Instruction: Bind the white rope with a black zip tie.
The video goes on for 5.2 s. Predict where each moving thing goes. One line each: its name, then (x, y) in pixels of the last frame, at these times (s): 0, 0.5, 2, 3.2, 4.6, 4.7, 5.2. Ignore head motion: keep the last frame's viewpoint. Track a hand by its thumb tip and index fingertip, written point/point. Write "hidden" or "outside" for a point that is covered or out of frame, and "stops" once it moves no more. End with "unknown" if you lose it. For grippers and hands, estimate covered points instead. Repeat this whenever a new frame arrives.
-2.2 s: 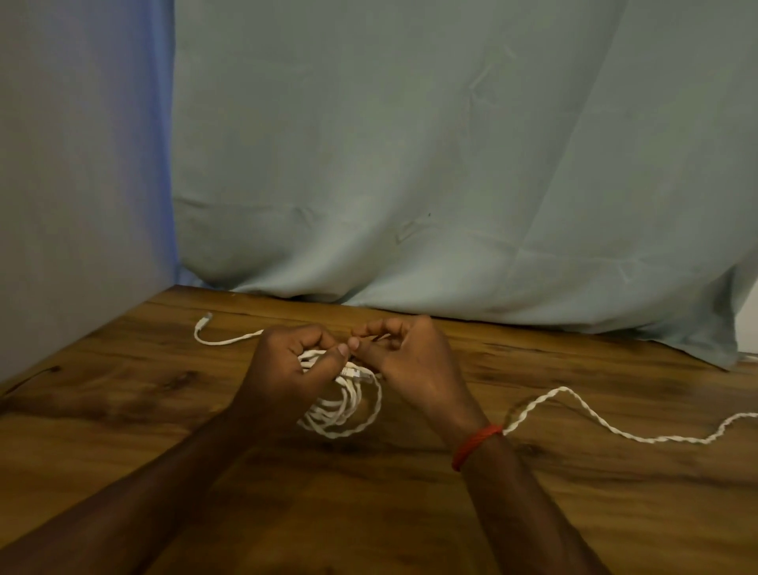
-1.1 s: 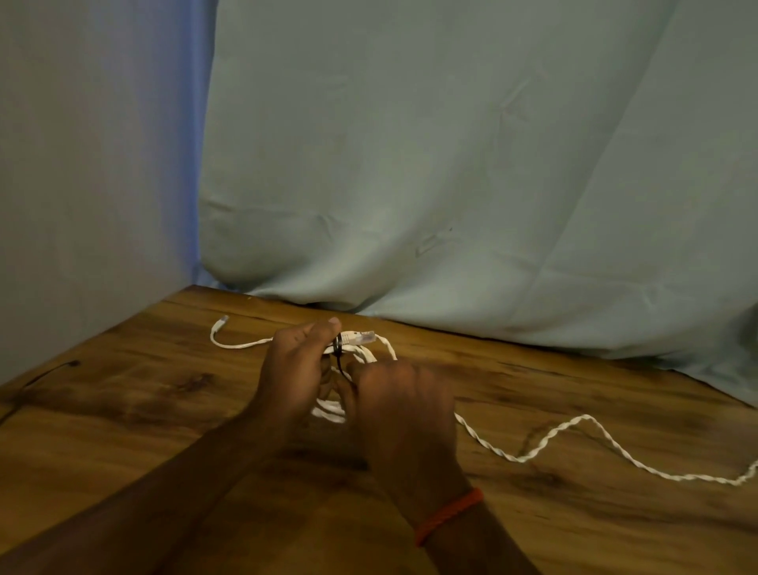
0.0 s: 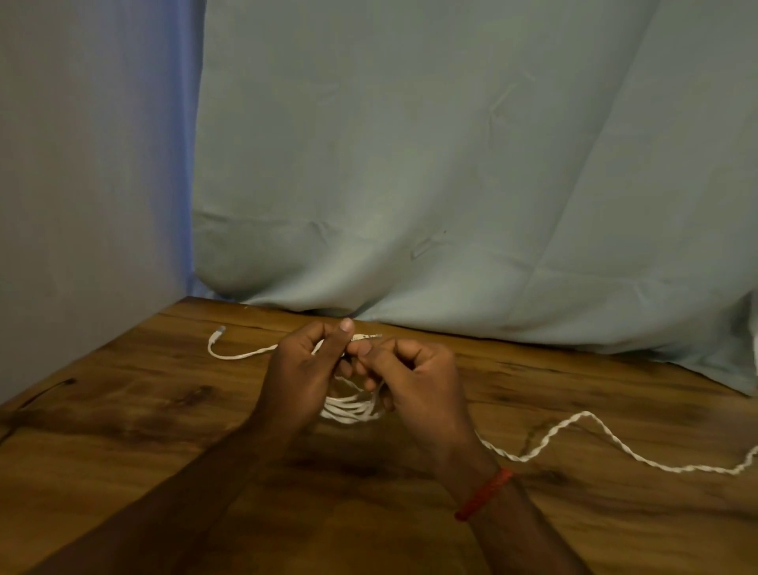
white twisted rope: (351, 391) (358, 404) (359, 383) (358, 380) (350, 377) (350, 374) (360, 373)
black zip tie: (347, 358) (357, 351) (373, 353) (370, 366) (371, 375) (372, 373) (370, 360)
left hand: (349, 320)/(353, 353) (364, 333)/(366, 352) (377, 365)/(381, 346) (376, 378)/(380, 353) (383, 391)/(378, 363) (384, 392)/(379, 360) (388, 390)/(375, 357)
right hand: (362, 346)/(357, 369) (343, 378)/(354, 365) (397, 360)/(388, 353) (387, 372)/(385, 361) (376, 371)/(385, 359) (379, 370)/(385, 354) (379, 360)/(378, 350)

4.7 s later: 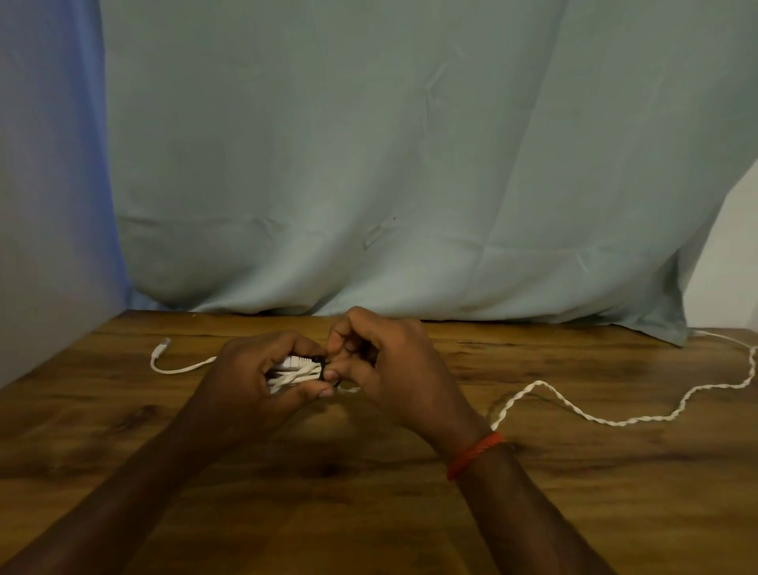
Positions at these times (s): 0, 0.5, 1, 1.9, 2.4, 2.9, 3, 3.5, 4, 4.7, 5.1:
white twisted rope: (298, 375) (310, 372) (323, 383) (314, 396) (314, 409) (322, 420) (322, 423) (310, 439) (323, 418) (387, 468) outside
black zip tie: (322, 370) (319, 357) (320, 364) (310, 380) (307, 369) (303, 368) (303, 372) (292, 385) (288, 392) (343, 413) (682, 409)
left hand: (335, 388)/(329, 356) (341, 386)/(325, 353) (338, 391)/(336, 342) (309, 373)/(310, 379) (290, 333)/(291, 347) (266, 318)/(272, 331) (270, 320)/(275, 330) (313, 358)/(319, 367) (321, 392)/(331, 394) (374, 402)/(412, 401) (628, 447)/(663, 453)
right hand: (331, 366)/(334, 350) (329, 356)/(327, 345) (325, 365)/(336, 360) (306, 391)/(321, 385) (313, 358)/(309, 344) (322, 338)/(310, 365) (317, 349)/(303, 368) (285, 391)/(308, 362) (299, 390)/(301, 363) (345, 440)/(333, 387) (656, 435)/(639, 383)

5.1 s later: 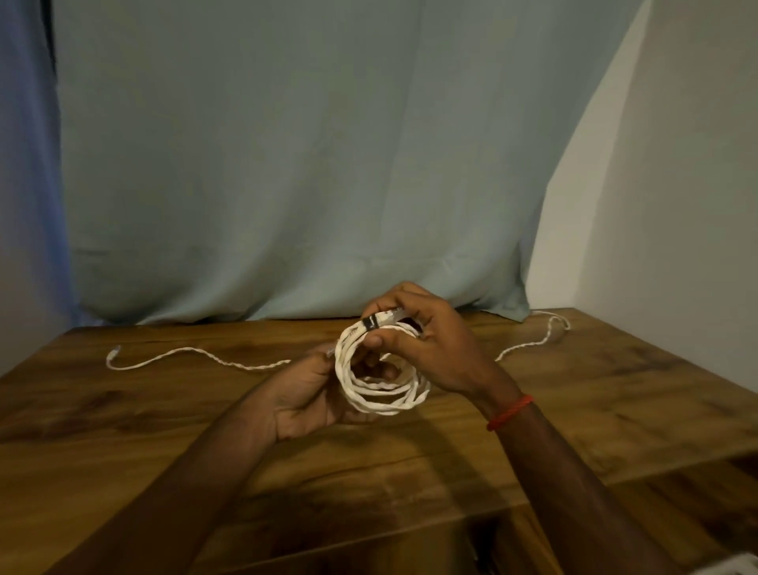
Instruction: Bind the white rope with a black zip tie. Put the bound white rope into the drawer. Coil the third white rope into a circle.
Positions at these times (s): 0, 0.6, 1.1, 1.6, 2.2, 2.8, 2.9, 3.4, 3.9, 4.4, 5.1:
white twisted rope: (380, 365) (636, 420) outside outside outside outside outside outside hidden hidden hidden
black zip tie: (370, 322) (640, 374) hidden hidden outside outside outside outside hidden hidden hidden
left hand: (367, 346)/(392, 351) (591, 428)/(589, 409) outside/(756, 520) outside outside outside outside outside/(728, 460) (518, 423)/(504, 354) (326, 358)/(318, 307) (217, 365)/(201, 333)
right hand: (365, 335)/(365, 317) (623, 376)/(621, 370) outside outside outside outside outside (731, 545)/(739, 459) (502, 419)/(513, 343) (328, 373)/(338, 304) (258, 380)/(258, 359)

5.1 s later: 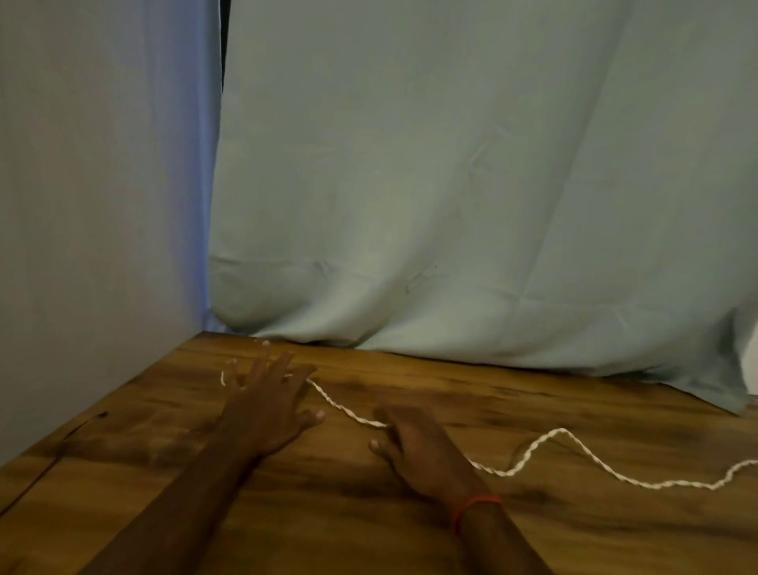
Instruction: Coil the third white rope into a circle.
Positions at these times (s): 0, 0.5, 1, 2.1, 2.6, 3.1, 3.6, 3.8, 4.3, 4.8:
white twisted rope: (560, 432) (581, 449) (566, 491) (619, 512) (546, 512) (557, 505) (566, 445) (510, 445) (530, 506) (372, 382)
left hand: (325, 409)/(312, 365) (294, 392)/(287, 396) (335, 385)/(344, 368) (342, 363)/(328, 397) (273, 328)/(284, 326) (345, 368)/(361, 360) (381, 384)/(365, 422) (331, 342)/(332, 381) (335, 339)/(347, 326) (377, 391)/(363, 413)
right hand: (370, 442)/(371, 410) (422, 431)/(404, 426) (384, 404)/(393, 369) (418, 385)/(430, 393) (355, 437)/(359, 433) (363, 410)/(373, 425) (422, 378)/(446, 394) (393, 410)/(405, 413) (337, 447)/(338, 430) (375, 411)/(381, 397)

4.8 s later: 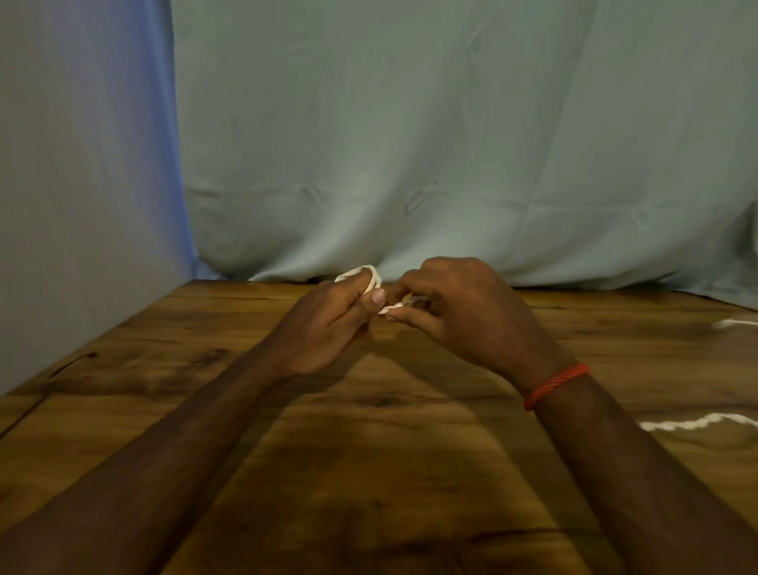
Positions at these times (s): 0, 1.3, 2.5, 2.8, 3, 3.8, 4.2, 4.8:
white twisted rope: (379, 290) (309, 326) (305, 247) (344, 256) (388, 284) (305, 252) (312, 257) (326, 244)
left hand: (385, 289)/(372, 317) (271, 250)/(281, 244) (338, 246)/(343, 232) (366, 262)/(378, 263) (401, 280)/(408, 306) (314, 217)/(331, 227) (329, 236)/(342, 237) (357, 236)/(372, 252)
right hand: (385, 310)/(390, 298) (356, 368)/(344, 366) (353, 358)/(360, 361) (384, 287)/(394, 280) (414, 272)/(429, 267) (344, 377)/(346, 351) (351, 333)/(375, 355) (349, 331)/(370, 343)

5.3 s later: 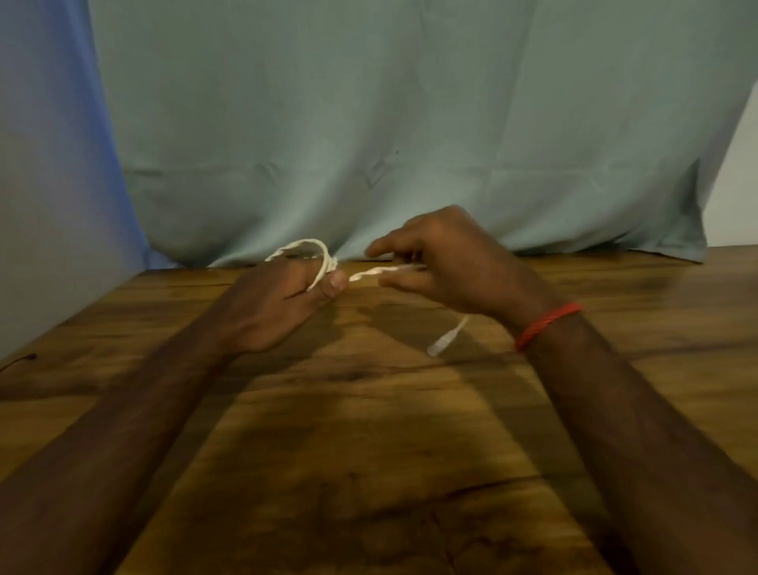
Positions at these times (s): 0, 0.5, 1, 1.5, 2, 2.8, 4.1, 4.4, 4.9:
white twisted rope: (313, 260) (349, 300) (311, 247) (259, 216) (317, 266) (342, 283) (356, 293) (361, 291) (355, 297)
left hand: (344, 263)/(317, 301) (357, 273)/(339, 307) (269, 197)/(295, 227) (278, 192)/(284, 213) (321, 236)/(330, 286) (324, 226)/(324, 267) (364, 268)/(368, 281) (362, 254)/(370, 291) (360, 260)/(355, 290)
right hand: (375, 278)/(365, 251) (412, 228)/(401, 221) (346, 313)/(353, 331) (337, 349)/(342, 331) (335, 263)/(347, 266) (357, 232)/(340, 260) (363, 264)/(373, 270) (369, 263)/(379, 270) (358, 262)/(339, 236)

